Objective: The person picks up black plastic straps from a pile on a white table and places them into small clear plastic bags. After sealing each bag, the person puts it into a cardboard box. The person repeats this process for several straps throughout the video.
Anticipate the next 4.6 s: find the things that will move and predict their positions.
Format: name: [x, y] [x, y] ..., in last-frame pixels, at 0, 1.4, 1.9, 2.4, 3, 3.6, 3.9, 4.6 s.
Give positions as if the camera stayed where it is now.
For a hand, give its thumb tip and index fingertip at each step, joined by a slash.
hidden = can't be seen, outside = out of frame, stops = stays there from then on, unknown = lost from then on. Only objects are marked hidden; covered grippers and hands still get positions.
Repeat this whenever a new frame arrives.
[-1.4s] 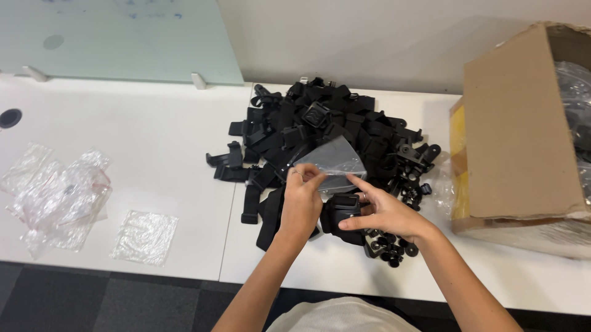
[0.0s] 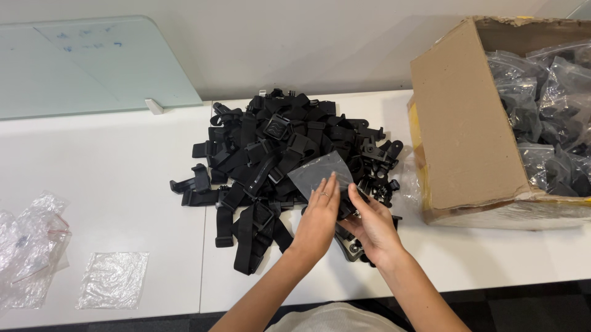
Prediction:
black strap with mount: [347, 205] [331, 171] [326, 170] [328, 181] [325, 184] [327, 183] [319, 193] [312, 223]
clear zip bag: [319, 174] [300, 154] [321, 164] [322, 172] [321, 172] [318, 172] [318, 191] [311, 219]
left hand: [324, 214]/[335, 181] [319, 175]/[319, 150] [331, 185]/[321, 153] [331, 186]/[322, 165] [322, 195]/[314, 170] [311, 194]/[319, 164] [296, 186]/[306, 177] [282, 211]/[292, 209]
right hand: [353, 188]/[342, 191] [350, 161]/[347, 156] [347, 167]/[347, 156] [348, 179]/[348, 164] [346, 177]/[348, 169] [345, 182]/[338, 169] [344, 189]/[341, 183] [332, 226]/[334, 220]

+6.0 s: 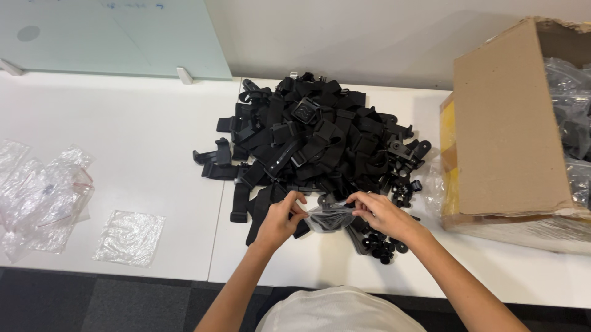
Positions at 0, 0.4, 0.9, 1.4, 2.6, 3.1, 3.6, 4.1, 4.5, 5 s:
black strap with mount: [330, 219] [328, 215] [328, 216] [331, 217] [468, 162] [557, 123] [539, 67] hidden hidden hidden
clear zip bag: [330, 217] [327, 214] [327, 215] [332, 213] [472, 158] [558, 110] [543, 60] hidden hidden hidden
clear zip bag: [130, 238] [130, 238] [130, 238] [130, 238] [130, 238] [130, 238] [130, 238] [130, 238] [139, 227] [189, 190]
left hand: [307, 216]/[304, 202] [308, 210]/[309, 205] [312, 209]/[310, 209] [325, 211]/[322, 209] [489, 137]/[467, 137] [523, 72]/[504, 71] [409, 127]/[396, 135] [259, 192]/[248, 188] [175, 229]/[153, 226] [182, 204]/[192, 202]
right hand: [354, 214]/[350, 204] [350, 210]/[349, 206] [346, 211]/[349, 208] [341, 210]/[344, 207] [492, 141]/[525, 147] [551, 129]/[552, 104] [535, 110]/[542, 65] [522, 89]/[527, 50] [322, 190]/[311, 169] [272, 207]/[271, 190]

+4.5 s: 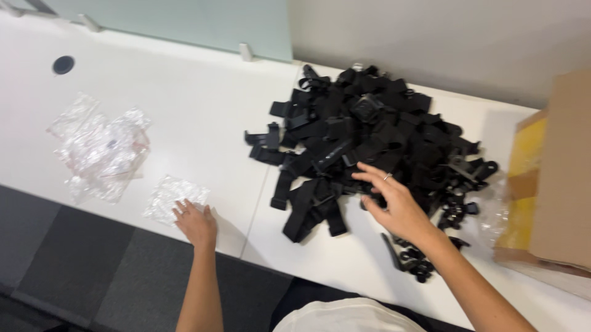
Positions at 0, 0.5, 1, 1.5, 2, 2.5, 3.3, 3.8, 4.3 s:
black strap with mount: hidden hidden hidden hidden hidden [325, 120] [327, 120] [320, 109] [301, 113]
clear zip bag: [175, 200] [227, 174] [269, 183] [280, 178] [281, 191] [288, 178] [268, 194] stops
left hand: [207, 208]/[188, 201] [219, 187]/[228, 186] [233, 184]/[234, 182] [266, 181]/[266, 176] [263, 182]/[260, 181] [279, 154]/[272, 162] [307, 133]/[303, 126] [297, 119]/[299, 123] [313, 123]/[330, 122]
right hand: [364, 201]/[356, 176] [307, 207]/[308, 188] [300, 194]/[299, 191] [283, 197]/[287, 198] [280, 190]/[280, 192] [308, 178]/[315, 174] [335, 134]/[340, 110] [337, 122]/[350, 114] [326, 117]/[339, 108]

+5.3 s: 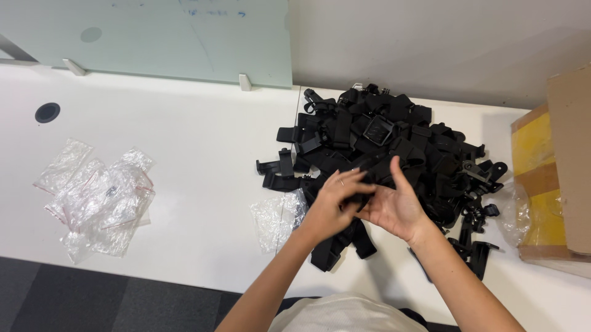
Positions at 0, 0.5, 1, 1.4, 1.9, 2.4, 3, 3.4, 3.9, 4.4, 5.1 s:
black strap with mount: [358, 196] [350, 207] [368, 222] [425, 246] [479, 246] [496, 229] [495, 224] [491, 222] [464, 239] [471, 239] [464, 233]
clear zip bag: [279, 221] [277, 222] [273, 220] [346, 187] [393, 187] [387, 193] [413, 196] [419, 206] [406, 237] [412, 230] [416, 218]
left hand: [358, 207]/[370, 188] [311, 216]/[290, 202] [297, 216]/[292, 206] [364, 215]/[373, 207] [408, 233]/[424, 203] [430, 235]/[450, 194] [479, 244]/[447, 187] [459, 228]/[454, 203] [438, 246]/[435, 225] [439, 245]/[439, 223] [427, 244]/[426, 216]
right hand: [400, 160]/[353, 182] [361, 189]/[350, 195] [380, 202]/[364, 211] [435, 213]/[393, 215] [484, 220]/[446, 204] [485, 217]/[466, 215] [482, 218]/[470, 216] [479, 205]/[477, 202] [463, 228]/[469, 218] [469, 227]/[475, 224] [467, 230]/[457, 224]

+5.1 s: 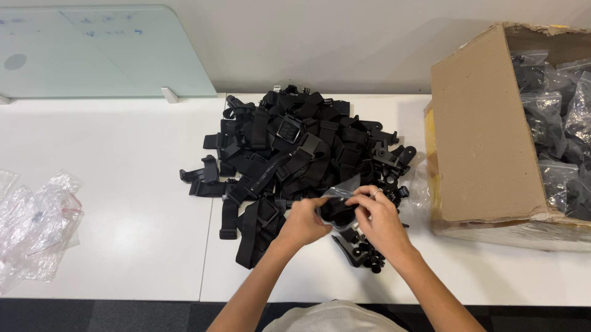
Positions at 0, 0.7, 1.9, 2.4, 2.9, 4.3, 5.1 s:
black strap with mount: [337, 211] [332, 227] [317, 237] [317, 237] [316, 236] [317, 240] [333, 238]
clear zip bag: [338, 205] [332, 227] [317, 235] [317, 235] [315, 234] [317, 238] [333, 236]
left hand: [327, 226]/[328, 201] [310, 229]/[321, 231] [300, 237]/[300, 232] [298, 232]/[292, 220] [300, 232]/[298, 225] [313, 236]/[311, 233] [329, 228]/[323, 225]
right hand: [357, 209]/[350, 204] [352, 212]/[360, 212] [344, 229]/[340, 223] [343, 230]/[341, 221] [336, 229]/[338, 223] [325, 232]/[327, 227] [339, 229]/[343, 223]

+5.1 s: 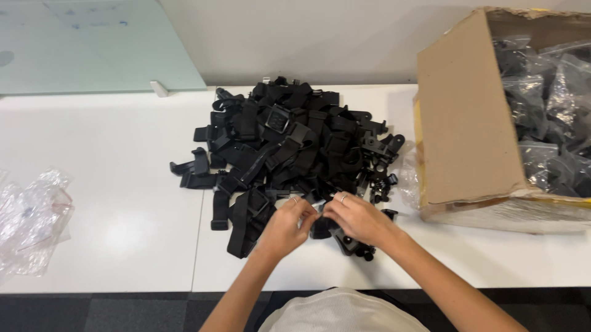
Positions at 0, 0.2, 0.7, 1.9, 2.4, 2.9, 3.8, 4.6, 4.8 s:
black strap with mount: [321, 226] [349, 209] [448, 143] [532, 66] hidden hidden hidden hidden hidden
clear zip bag: [321, 223] [349, 206] [453, 139] [534, 58] hidden hidden hidden hidden hidden
pile of clear plastic bags: [31, 221] [31, 221] [31, 221] [31, 221] [31, 221] [31, 221] [136, 203] stops
left hand: [317, 216]/[311, 213] [341, 204]/[323, 203] [444, 134]/[427, 148] [308, 175]/[313, 181] [229, 206]/[230, 209] [123, 233]/[91, 227] [162, 215]/[142, 211] [31, 213]/[5, 217] [33, 206]/[12, 211]
right hand: [327, 217]/[330, 211] [355, 205]/[372, 198] [442, 195]/[519, 122] [515, 74]/[527, 53] [367, 124]/[365, 99] [203, 219]/[190, 191] [191, 219]/[186, 197] [137, 220]/[126, 201] [137, 218]/[128, 199]

